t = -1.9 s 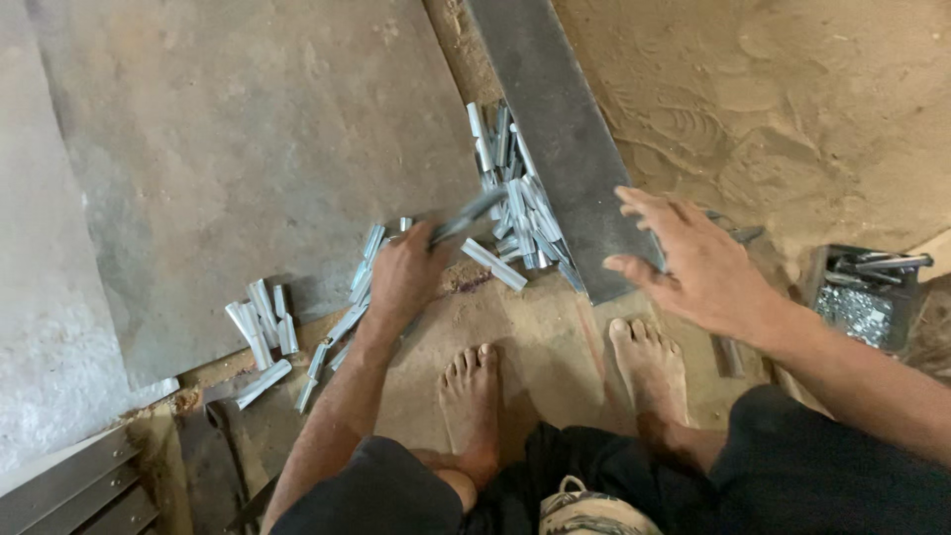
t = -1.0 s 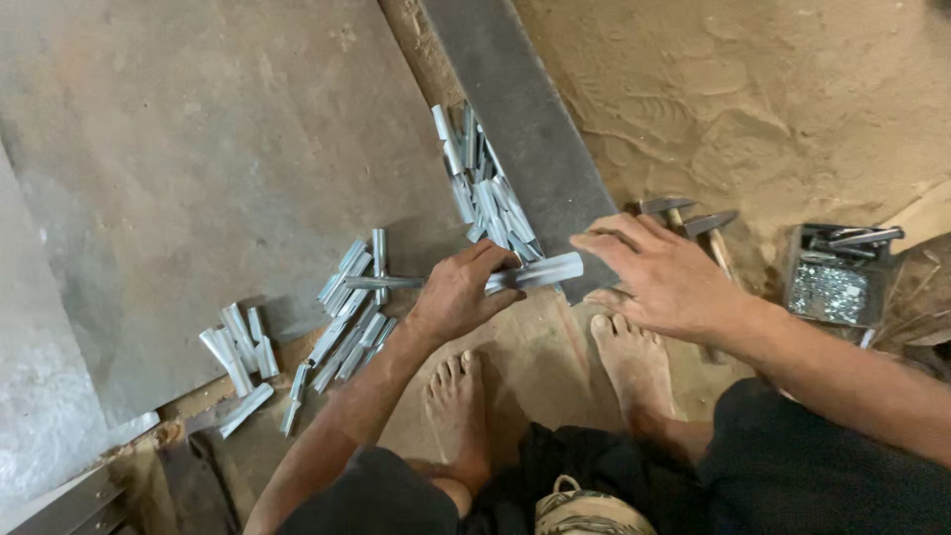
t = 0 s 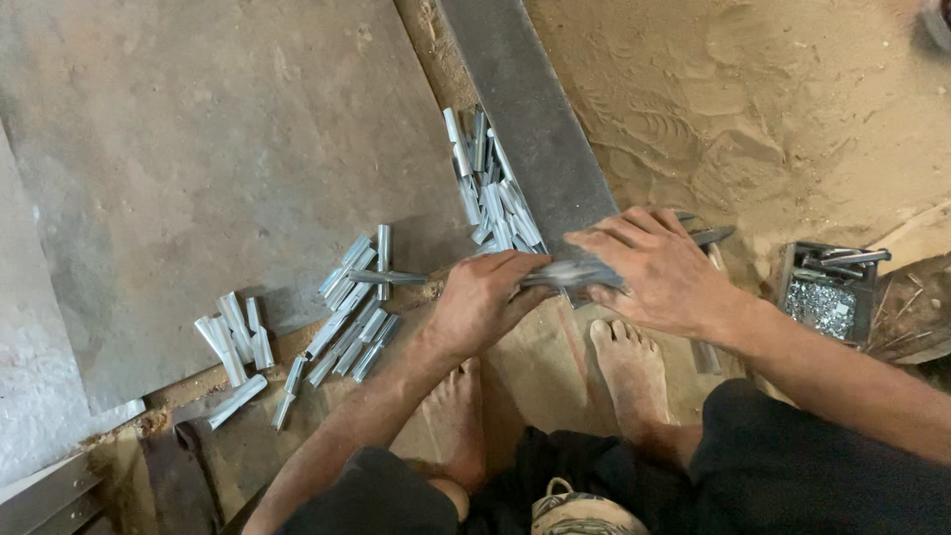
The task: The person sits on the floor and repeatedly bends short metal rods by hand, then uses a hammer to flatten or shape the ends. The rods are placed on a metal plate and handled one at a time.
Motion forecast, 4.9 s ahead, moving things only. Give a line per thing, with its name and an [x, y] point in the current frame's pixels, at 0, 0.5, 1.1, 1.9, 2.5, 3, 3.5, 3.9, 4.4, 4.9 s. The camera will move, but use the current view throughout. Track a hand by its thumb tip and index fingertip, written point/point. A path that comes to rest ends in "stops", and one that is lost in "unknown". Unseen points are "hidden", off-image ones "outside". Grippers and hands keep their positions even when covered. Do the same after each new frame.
folded silver metal hinge: [562, 273] [545, 288] [461, 296] [366, 306] [366, 306] [366, 306] hidden hidden hidden hidden
folded silver metal hinge: [458, 143] [458, 143] [458, 143] [565, 236] [554, 274] [550, 266] [398, 314] [387, 307] [373, 298] [373, 298]
folded silver metal hinge: hidden hidden hidden [445, 192] [445, 192] [445, 192] [445, 192] [445, 185] [567, 255] [565, 280]
left hand: [548, 293]/[544, 258] [535, 310]/[533, 284] [432, 138]/[428, 136] [547, 242]/[553, 228] [555, 290]/[559, 258] [541, 285]/[537, 257] [391, 322]/[392, 299] [453, 200]/[435, 173] [536, 292]/[544, 253] [561, 297]/[563, 268]
right hand: [593, 286]/[582, 250] [568, 304]/[555, 278] [652, 280]/[649, 257] [618, 269]/[614, 208] [582, 295]/[579, 261] [598, 284]/[590, 253] [617, 286]/[611, 258] [625, 288]/[617, 264] [604, 288]/[601, 225] [586, 298]/[580, 269]

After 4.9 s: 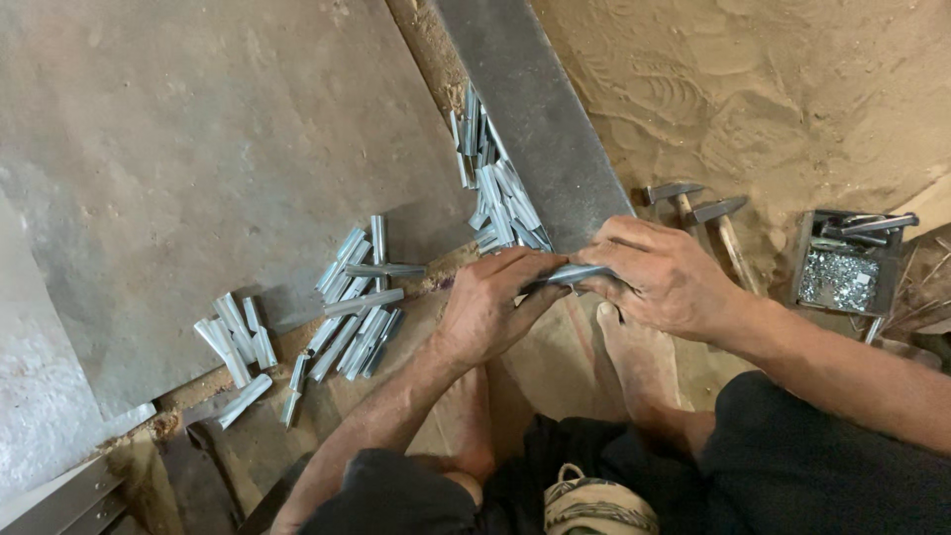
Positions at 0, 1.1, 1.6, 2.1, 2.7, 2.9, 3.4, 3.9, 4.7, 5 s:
folded silver metal hinge: [565, 275] [566, 286] [390, 299] stops
folded silver metal hinge: hidden [469, 119] [469, 119] [431, 133] [484, 237] [544, 269] [554, 275] [567, 253] [566, 280] [531, 294]
left hand: [562, 290]/[563, 260] [538, 306]/[536, 281] [413, 178]/[407, 169] [429, 164]/[421, 156] [450, 251]/[459, 231] [498, 268]/[506, 251] [548, 292]/[542, 257] [542, 290]/[537, 233] [548, 299]/[547, 266] [490, 310]/[492, 288]
right hand: [588, 289]/[581, 260] [599, 297]/[581, 262] [641, 281]/[635, 248] [660, 283]/[655, 255] [590, 283]/[578, 213] [577, 286]/[552, 233] [580, 295]/[568, 253] [601, 276]/[591, 240] [589, 296]/[586, 276] [588, 304]/[580, 248]

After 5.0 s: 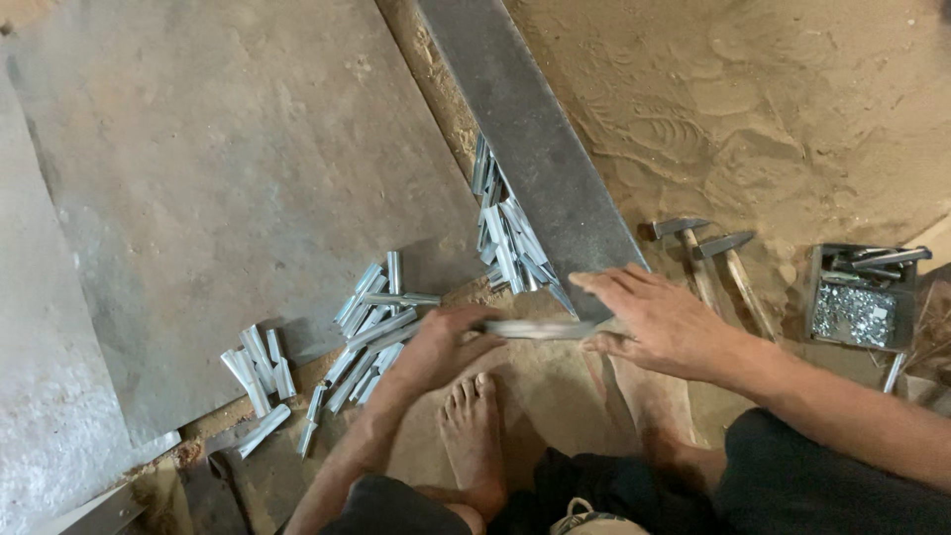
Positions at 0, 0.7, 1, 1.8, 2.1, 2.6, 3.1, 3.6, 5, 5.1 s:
folded silver metal hinge: [535, 328] [414, 329] [414, 329] [414, 329] [414, 329] [414, 329] [414, 329] hidden hidden hidden
folded silver metal hinge: hidden [489, 254] [550, 280] [553, 309] [553, 300] [561, 314] [440, 307] [421, 309] stops
folded silver metal hinge: hidden hidden hidden hidden hidden hidden hidden [490, 249] [545, 317] [551, 317]
left hand: [499, 343]/[501, 321] [494, 261]/[490, 256] [514, 309]/[506, 303] [560, 325]/[557, 295] [550, 323]/[549, 286] [563, 328]/[561, 301] [425, 319]/[424, 296] [507, 268]/[496, 265] [526, 317]/[525, 307] [526, 312]/[529, 307]
right hand: [592, 338]/[583, 283] [637, 322]/[629, 294] [615, 307]/[615, 237] [595, 325]/[578, 293] [595, 312]/[581, 281] [591, 324]/[585, 305] [617, 307]/[613, 257] [641, 310]/[636, 289] [564, 324]/[555, 296] [565, 338]/[554, 299]

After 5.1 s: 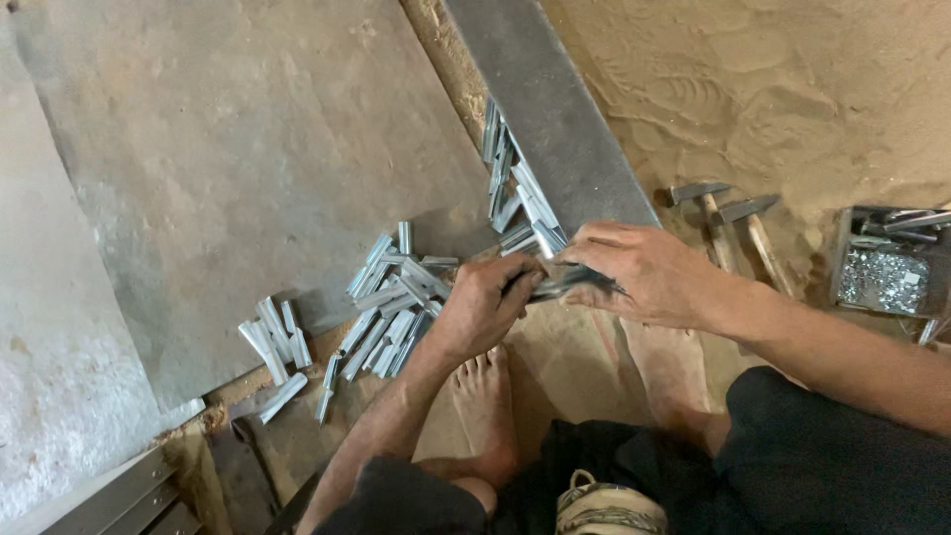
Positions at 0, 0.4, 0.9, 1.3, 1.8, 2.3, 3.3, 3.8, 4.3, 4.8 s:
folded silver metal hinge: [562, 282] [558, 283] [558, 267] [551, 293] [425, 303] [425, 303] hidden hidden hidden hidden
folded silver metal hinge: hidden hidden hidden hidden hidden [474, 134] [537, 277] [545, 286] [527, 260] [446, 284]
left hand: [537, 278]/[540, 273] [559, 307]/[555, 272] [537, 292]/[534, 261] [548, 312]/[546, 288] [418, 229]/[411, 215] [461, 134]/[450, 132] [549, 305]/[542, 267] [542, 309]/[543, 274] [485, 278]/[490, 257] [473, 168]/[474, 171]
right hand: [576, 304]/[565, 264] [592, 294]/[573, 268] [605, 276]/[595, 250] [595, 300]/[585, 285] [639, 306]/[628, 276] [709, 305]/[706, 289] [575, 297]/[567, 263] [577, 303]/[569, 277] [585, 269]/[568, 222] [622, 247]/[616, 222]

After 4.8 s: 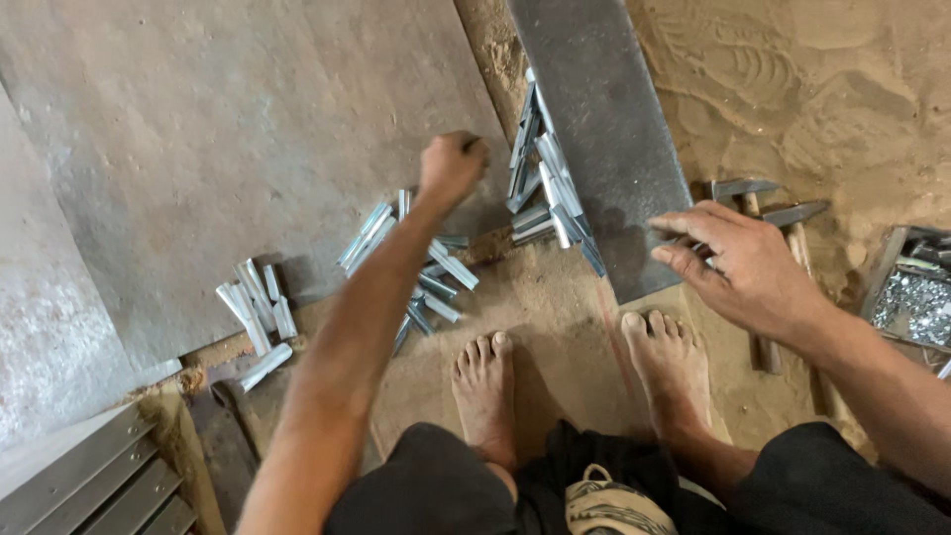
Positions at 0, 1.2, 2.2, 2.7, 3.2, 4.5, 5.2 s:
folded silver metal hinge: hidden [479, 218] [449, 274] stops
folded silver metal hinge: hidden [560, 313] [579, 311] [611, 310] [612, 305] [399, 259] [399, 259]
folded silver metal hinge: hidden hidden hidden hidden hidden [539, 262] [602, 323]
left hand: [491, 135]/[490, 136] [507, 239]/[497, 215] [568, 297]/[575, 296] [583, 296]/[586, 303] [605, 318]/[610, 284] [520, 268]/[509, 256] [583, 310]/[587, 314]
right hand: [660, 260]/[656, 228] [556, 330]/[562, 316] [591, 321]/[583, 299] [628, 322]/[622, 291] [642, 312]/[636, 281] [662, 301]/[655, 277] [611, 342]/[603, 303]

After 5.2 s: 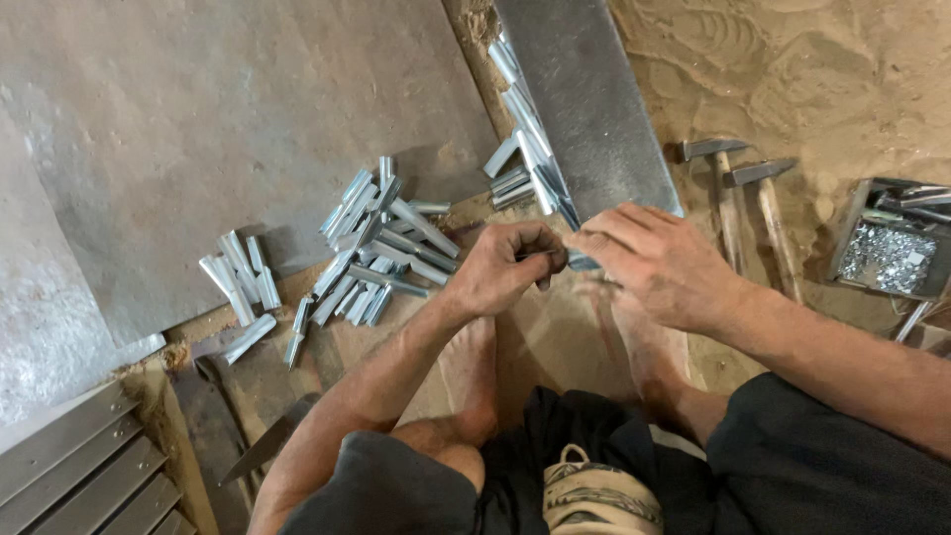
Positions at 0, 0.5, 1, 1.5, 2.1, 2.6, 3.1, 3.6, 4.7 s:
folded silver metal hinge: [572, 260] [575, 246] [573, 249] [575, 245] [558, 258] [491, 273] [417, 290] [335, 309] [335, 309]
folded silver metal hinge: [502, 155] [502, 155] [502, 155] [502, 155] [502, 155] [502, 155] [449, 182] [563, 241] [567, 194]
left hand: [558, 258]/[562, 264] [560, 249]/[567, 252] [549, 248]/[549, 258] [575, 267]/[581, 232] [541, 278]/[546, 258] [458, 163]/[450, 158] [427, 212]/[413, 198] [554, 265]/[558, 226] [585, 226]/[585, 197]
right hand: [583, 283]/[574, 242] [590, 268]/[583, 231] [607, 272]/[599, 237] [611, 262]/[596, 231] [594, 275]/[580, 251] [629, 262]/[626, 233] [667, 243]/[667, 216] [594, 264]/[584, 237] [608, 251]/[620, 240]

